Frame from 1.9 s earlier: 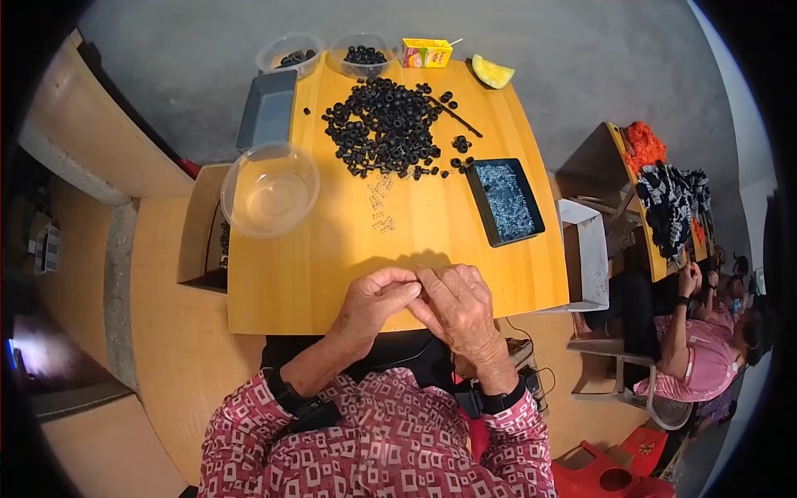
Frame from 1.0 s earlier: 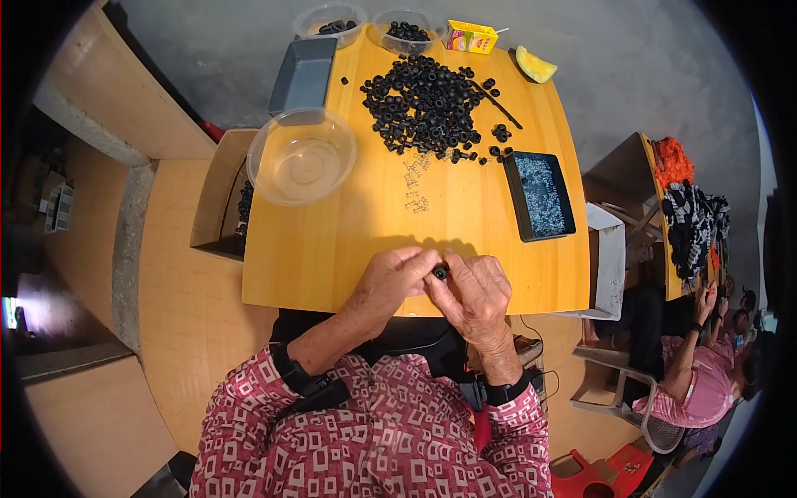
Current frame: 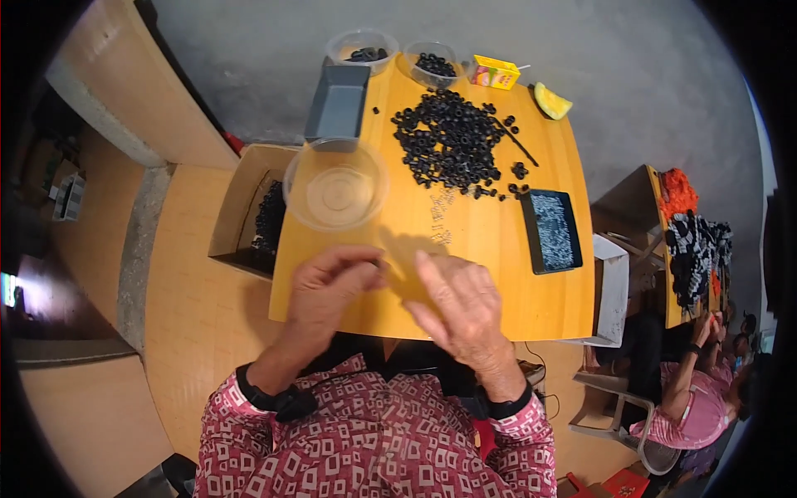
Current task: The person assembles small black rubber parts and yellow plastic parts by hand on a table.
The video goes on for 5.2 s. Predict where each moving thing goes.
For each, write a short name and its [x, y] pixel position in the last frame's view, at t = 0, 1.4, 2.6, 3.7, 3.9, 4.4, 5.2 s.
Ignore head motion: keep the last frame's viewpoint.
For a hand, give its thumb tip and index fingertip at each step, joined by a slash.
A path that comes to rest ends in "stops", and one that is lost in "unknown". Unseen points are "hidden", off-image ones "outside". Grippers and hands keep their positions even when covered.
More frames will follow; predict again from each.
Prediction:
black ring-shaped housing: hidden hidden [435, 288] [445, 295] [453, 303] stops
left hand: [367, 270]/[375, 254] [383, 277]/[392, 270] [427, 288]/[432, 275] [437, 296]/[445, 285] [443, 305]/[451, 291] [444, 301]/[439, 294] [444, 304]/[447, 291]
right hand: [415, 301]/[421, 261] [513, 188]/[515, 181] [524, 201]/[526, 189] [478, 295]/[483, 287] [474, 306]/[478, 300] [465, 313]/[472, 308] [464, 309]/[469, 300]

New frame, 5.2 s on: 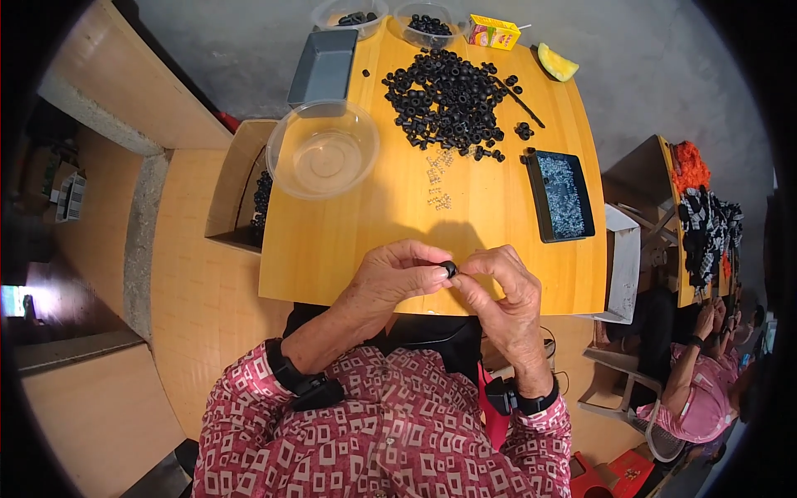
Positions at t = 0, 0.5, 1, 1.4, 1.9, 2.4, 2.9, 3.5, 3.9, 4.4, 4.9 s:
black ring-shaped housing: [448, 269] [437, 264] [418, 260] [420, 259] [420, 259] [420, 260] [419, 257] [430, 268] [432, 272] [420, 266] [421, 261]
left hand: [440, 275]/[444, 261] [434, 270]/[439, 256] [411, 262]/[416, 249] [412, 262]/[418, 249] [413, 263]/[417, 250] [415, 265]/[419, 251] [411, 261]/[416, 249] [421, 270]/[428, 259] [425, 279]/[430, 263] [413, 270]/[418, 256] [415, 267]/[419, 253]
right hand: [462, 280]/[467, 270] [452, 286]/[453, 270] [443, 221]/[434, 201] [451, 207]/[450, 194] [446, 204]/[444, 188] [443, 205]/[445, 195] [450, 210]/[446, 196] [459, 267]/[464, 263] [465, 275]/[469, 267] [501, 166]/[500, 156] [483, 165]/[485, 159]

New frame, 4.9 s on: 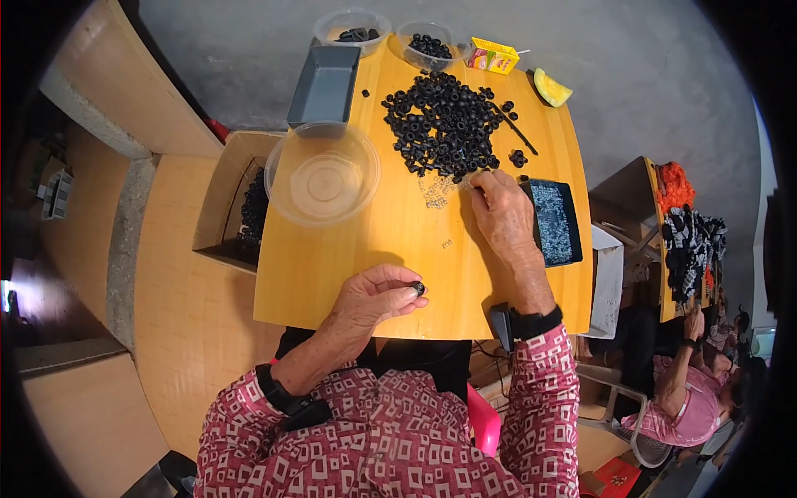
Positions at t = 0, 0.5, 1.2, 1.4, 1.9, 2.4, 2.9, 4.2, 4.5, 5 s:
black ring-shaped housing: [417, 288] [415, 288] [416, 288] [416, 288] [417, 288] [417, 287] [417, 287] [448, 309] [444, 309] [442, 313]
small black plunger piece: hidden hidden [478, 249] [477, 250] [475, 253] [472, 254] [468, 257] [459, 308] [453, 310] [450, 306]
right hand: [478, 192]/[480, 186] [490, 244]/[491, 237] [482, 256]/[488, 246] [485, 254]/[486, 245] [478, 261]/[483, 248] [477, 262]/[480, 251] [475, 262]/[479, 251] [467, 316]/[467, 302] [462, 317]/[460, 301] [451, 319]/[444, 304]

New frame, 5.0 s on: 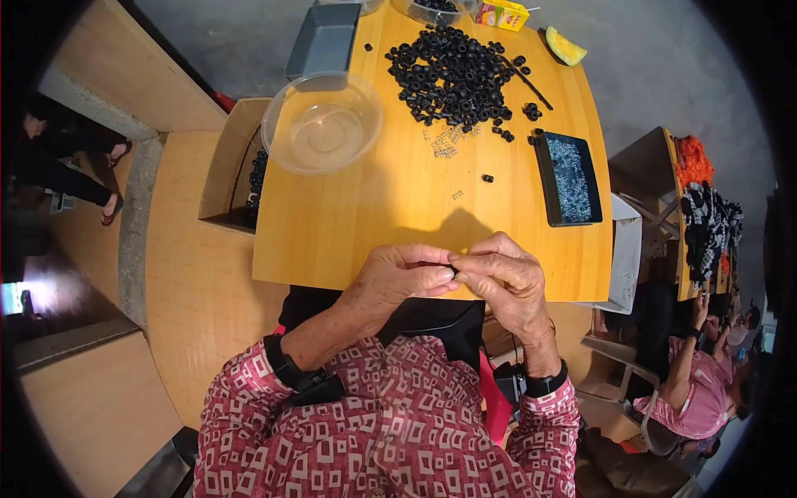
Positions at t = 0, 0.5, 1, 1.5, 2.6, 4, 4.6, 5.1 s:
left hand: [446, 270]/[455, 261] [445, 261]/[452, 256] [443, 253]/[449, 249] [448, 258]/[456, 265] [454, 258]/[462, 263] [450, 225]/[469, 233] [461, 252]/[465, 258] [443, 220]/[458, 224]
right hand: [462, 276]/[454, 258] [455, 281]/[461, 239] [445, 270]/[461, 239] [442, 277]/[461, 255] [451, 276]/[468, 244] [449, 267]/[461, 244] [453, 259]/[468, 233] [446, 263]/[464, 242]

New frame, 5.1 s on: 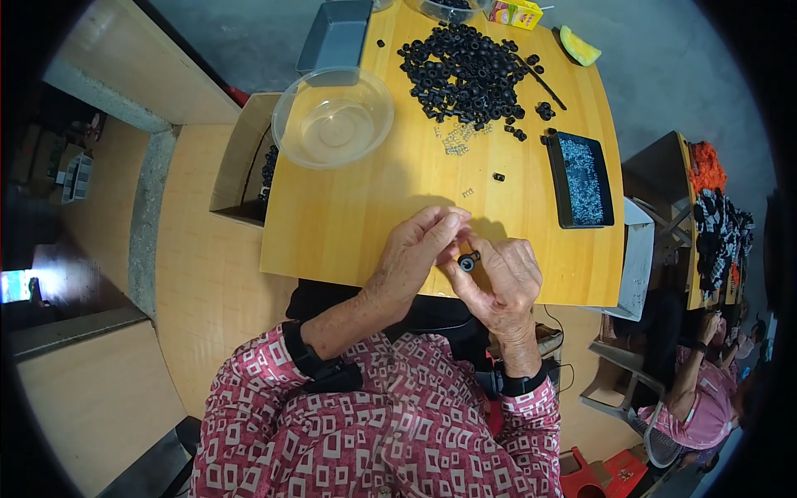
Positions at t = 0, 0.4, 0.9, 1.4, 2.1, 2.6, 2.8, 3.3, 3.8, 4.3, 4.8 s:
black ring-shaped housing: [467, 263] [461, 263] [489, 253] [479, 255] [466, 258] [466, 256] [474, 253] [490, 242] [484, 252] [476, 262] [474, 255]
small black plunger piece: [476, 255] hidden hidden hidden [475, 253] [479, 248] [481, 247] [494, 238] [488, 247] [482, 263] [481, 255]
left hand: [453, 218]/[468, 222] [468, 212]/[498, 225] [481, 257]/[485, 250] [469, 254]/[469, 249] [451, 217]/[462, 216] [455, 194]/[496, 207] [462, 188]/[503, 203] [479, 242]/[484, 230] [474, 252]/[480, 242] [470, 269]/[473, 255] [468, 264]/[470, 249]
right hand: [455, 261]/[473, 241] [454, 261]/[467, 242] [473, 254]/[491, 225] [458, 259]/[476, 226] [455, 256]/[471, 230] [458, 250]/[468, 237] [465, 247]/[478, 234] [478, 245]/[495, 212] [490, 257]/[494, 241] [491, 264]/[490, 259] [485, 266]/[485, 250]

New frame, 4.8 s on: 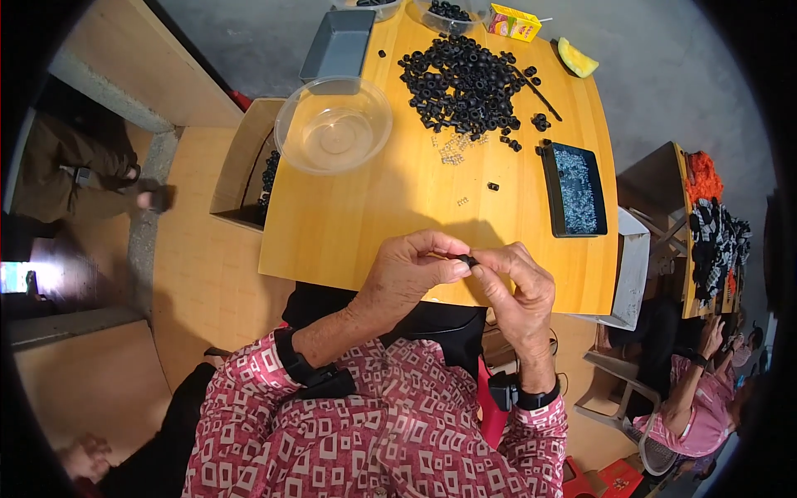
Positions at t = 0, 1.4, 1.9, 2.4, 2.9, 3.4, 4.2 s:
black ring-shaped housing: [466, 261] [466, 262] [466, 262] [471, 268] stops
left hand: [460, 270]/[463, 255] [459, 262]/[465, 264] [460, 269]/[466, 262] [464, 271]/[469, 266] stops

